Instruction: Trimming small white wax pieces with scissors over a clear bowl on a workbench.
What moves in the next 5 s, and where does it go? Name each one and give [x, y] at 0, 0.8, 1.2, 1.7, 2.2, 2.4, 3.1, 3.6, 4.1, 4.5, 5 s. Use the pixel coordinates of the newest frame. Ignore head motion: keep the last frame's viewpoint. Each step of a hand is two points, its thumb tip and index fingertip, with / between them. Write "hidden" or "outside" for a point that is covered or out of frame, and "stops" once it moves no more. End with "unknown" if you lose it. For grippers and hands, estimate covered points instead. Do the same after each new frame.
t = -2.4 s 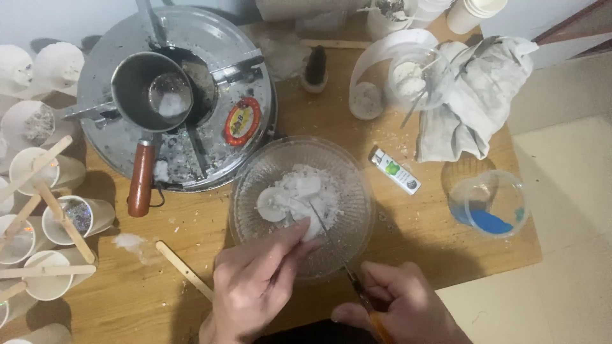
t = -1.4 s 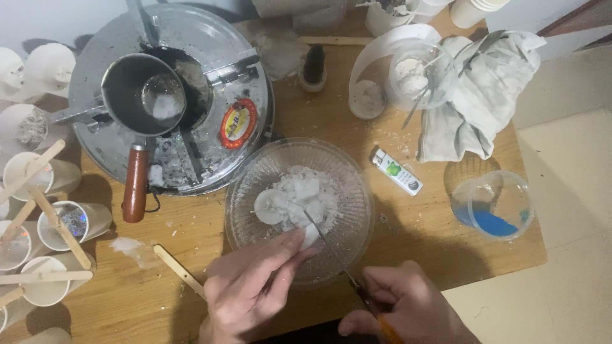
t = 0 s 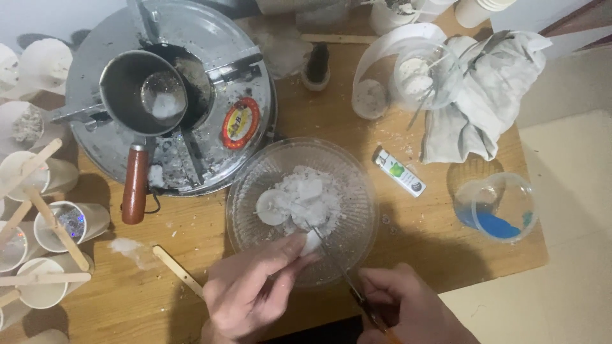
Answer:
left hand: [304, 254]/[299, 241] [307, 251]/[297, 241] [306, 253]/[299, 242] [308, 248]/[293, 242] [305, 248]/[289, 246] [300, 248]/[289, 241] [308, 259]/[295, 249] [308, 261]/[293, 253] [304, 255]/[291, 245] [313, 263]/[300, 248] [309, 256]/[298, 253]
right hand: [362, 330]/[395, 308] [356, 332]/[391, 311] [326, 331]/[386, 320] [336, 331]/[383, 318] [327, 326]/[386, 313] [330, 323]/[383, 316] [329, 333]/[385, 321] [354, 340]/[395, 316] [333, 338]/[390, 327] [324, 340]/[382, 324] [334, 334]/[398, 313]

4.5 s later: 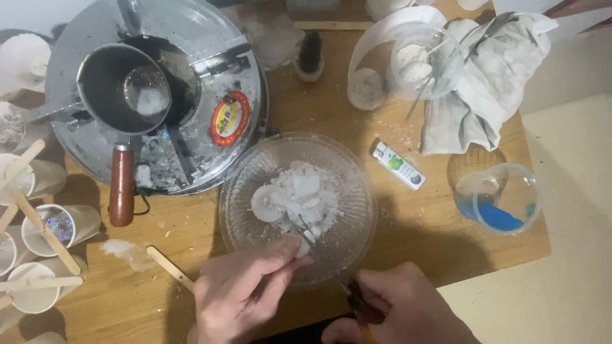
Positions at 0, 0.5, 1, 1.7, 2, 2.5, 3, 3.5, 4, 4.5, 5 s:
orange-handled scissors: [348, 288] [354, 281] [385, 279] [393, 225] [394, 222] [411, 218] [389, 218] [419, 222] [353, 277] [357, 278] [356, 282]
small white wax piece: [301, 247] [304, 245] [309, 248] [264, 230] [264, 230] [267, 229] [267, 229] [265, 228] [301, 241] [310, 236] [309, 238]
left hand: [307, 263]/[293, 247] [302, 255]/[290, 253] [299, 261]/[298, 248] [267, 239]/[257, 230] [270, 236]/[254, 228] [275, 236]/[257, 233] [277, 234]/[257, 232] [270, 236]/[257, 225] [297, 254]/[287, 243] [312, 252]/[297, 244] [313, 251]/[298, 243]
right hand: [322, 338]/[380, 321] [331, 332]/[395, 310] [369, 323]/[409, 303] [446, 207]/[461, 256] [448, 209]/[461, 252] [408, 242]/[471, 241] [450, 208]/[452, 249] [419, 260]/[416, 219] [355, 327]/[398, 302] [336, 322]/[400, 304] [334, 331]/[397, 309]

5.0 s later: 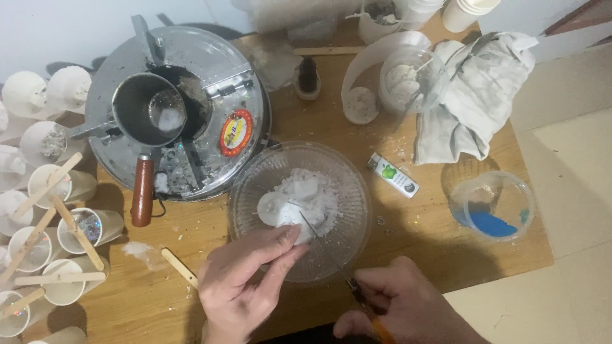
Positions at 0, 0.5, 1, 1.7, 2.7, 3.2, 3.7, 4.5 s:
small white wax piece: [302, 234] [296, 233] [290, 225] [289, 227] [290, 232] [287, 228] [286, 231] [285, 233]
left hand: [306, 247]/[291, 237] [297, 247]/[283, 236] [290, 241]/[275, 235] [287, 243]/[276, 233] [292, 245]/[279, 234] [286, 241]/[274, 233] [289, 243]/[275, 232] [291, 246]/[275, 231]
right hand: [329, 327]/[389, 307] [324, 330]/[383, 312] [322, 328]/[383, 303] [321, 327]/[382, 300] [326, 332]/[386, 301] [318, 321]/[373, 301] [320, 328]/[379, 309] [332, 328]/[387, 302]

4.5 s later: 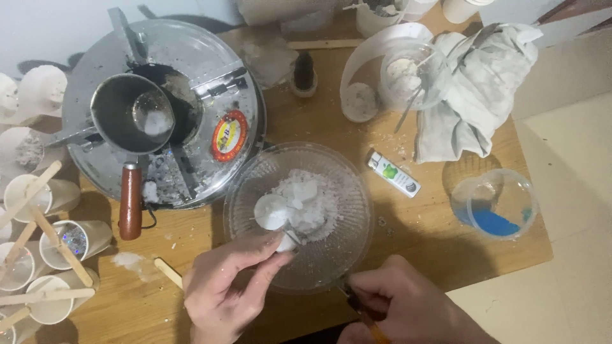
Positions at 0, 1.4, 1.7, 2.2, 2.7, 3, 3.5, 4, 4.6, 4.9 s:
orange-handled scissors: [344, 289] [369, 265] [360, 259] [349, 246] [342, 244] [344, 253] [342, 276] [332, 295] stops
small white wax piece: [286, 242] [300, 234] [302, 233] [297, 215] [296, 206] [293, 213] [278, 227] [286, 228] [289, 220] [289, 221]
left hand: [292, 254]/[276, 240] [298, 246]/[294, 231] [285, 233]/[307, 224] [272, 215]/[301, 204] [271, 209]/[298, 183] [273, 213]/[294, 187] [256, 228]/[279, 203] [274, 224]/[281, 210] [276, 218]/[281, 202] [279, 221]/[308, 244]
right hand: [336, 335]/[392, 307] [349, 308]/[410, 291] [343, 292]/[401, 285] [341, 264]/[389, 274] [332, 263]/[377, 275] [347, 268]/[379, 290] [322, 305]/[371, 305] [317, 323]/[367, 325] [318, 324]/[365, 316] [317, 336]/[366, 317]

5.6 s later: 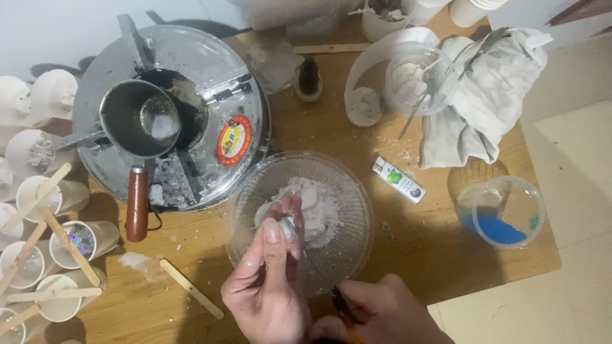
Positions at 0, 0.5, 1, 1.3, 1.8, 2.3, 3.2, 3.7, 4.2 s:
orange-handled scissors: [335, 296] [334, 293] [336, 288] [335, 289] [332, 290] [338, 287] [355, 274] [362, 255] [348, 275]
small white wax piece: [287, 227] [287, 228] [286, 222] [286, 223] [286, 223] [292, 220] [283, 223] [280, 230] [274, 223]
left hand: [275, 226]/[300, 230] [271, 228]/[293, 204] [272, 221]/[292, 195] [269, 221]/[297, 265] [269, 224]/[304, 251] [274, 220]/[297, 189] [264, 215]/[285, 186] [257, 218]/[277, 184] [250, 210]/[251, 173]
right hand: [319, 330]/[363, 325] [315, 335]/[368, 321] [324, 321]/[362, 315] [317, 330]/[365, 321] [326, 316]/[359, 315] [325, 330]/[369, 319] [333, 311]/[382, 296] [356, 285]/[398, 265] [325, 309]/[380, 302]

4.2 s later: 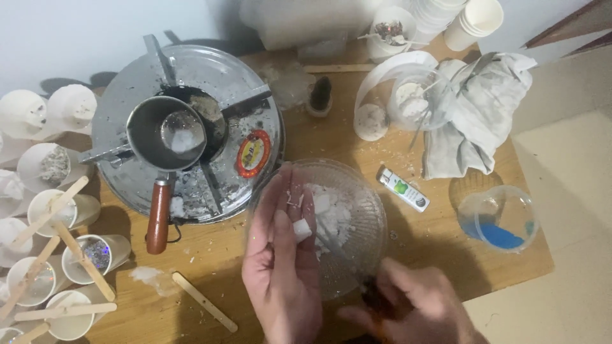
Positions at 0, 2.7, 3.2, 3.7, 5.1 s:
orange-handled scissors: [363, 282] [395, 203] hidden hidden [381, 270]
small white wax piece: [301, 230] [314, 238] [316, 234] [305, 223] [331, 247]
left hand: [280, 218]/[277, 183] [339, 240]/[318, 230] [336, 237]/[317, 226] [321, 231]/[309, 206] [332, 259]/[338, 239]
right hand: [344, 316]/[396, 307] [217, 274]/[218, 267] unknown

